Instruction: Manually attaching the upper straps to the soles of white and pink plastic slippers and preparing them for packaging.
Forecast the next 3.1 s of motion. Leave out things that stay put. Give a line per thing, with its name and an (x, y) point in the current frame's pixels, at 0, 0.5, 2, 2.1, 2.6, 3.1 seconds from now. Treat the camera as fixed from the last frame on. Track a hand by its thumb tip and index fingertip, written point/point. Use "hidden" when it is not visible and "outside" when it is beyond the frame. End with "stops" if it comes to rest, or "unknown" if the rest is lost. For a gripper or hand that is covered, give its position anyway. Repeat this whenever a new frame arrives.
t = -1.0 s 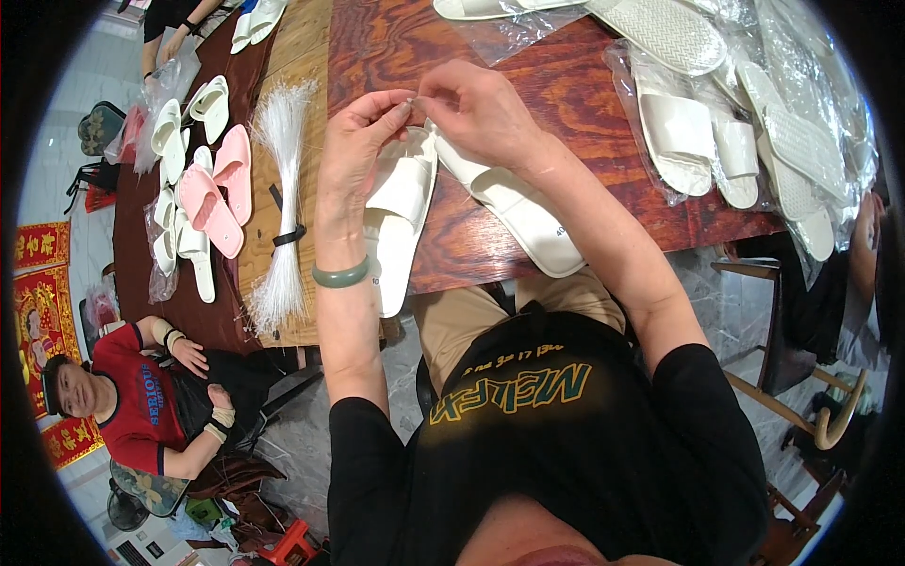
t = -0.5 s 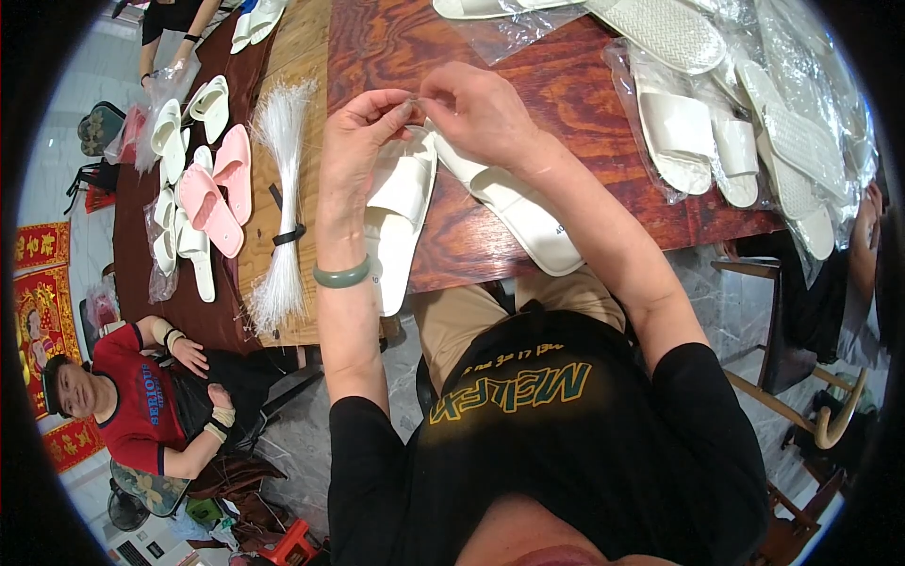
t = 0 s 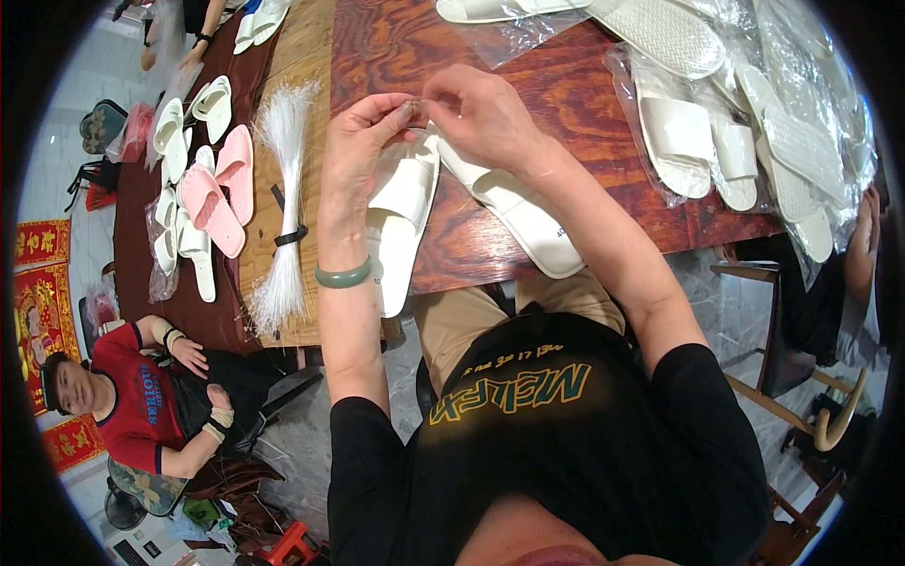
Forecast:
left hand: (407, 106)/(414, 99) (406, 104)/(413, 100) (418, 100)/(423, 99) (416, 102)/(422, 100) (244, 86)/(234, 78) (422, 362)/(413, 337)
right hand: (430, 104)/(433, 93) (429, 103)/(432, 92) (439, 99)/(444, 96) (437, 101)/(443, 98) (444, 87)/(445, 85) (614, 92)/(596, 10)

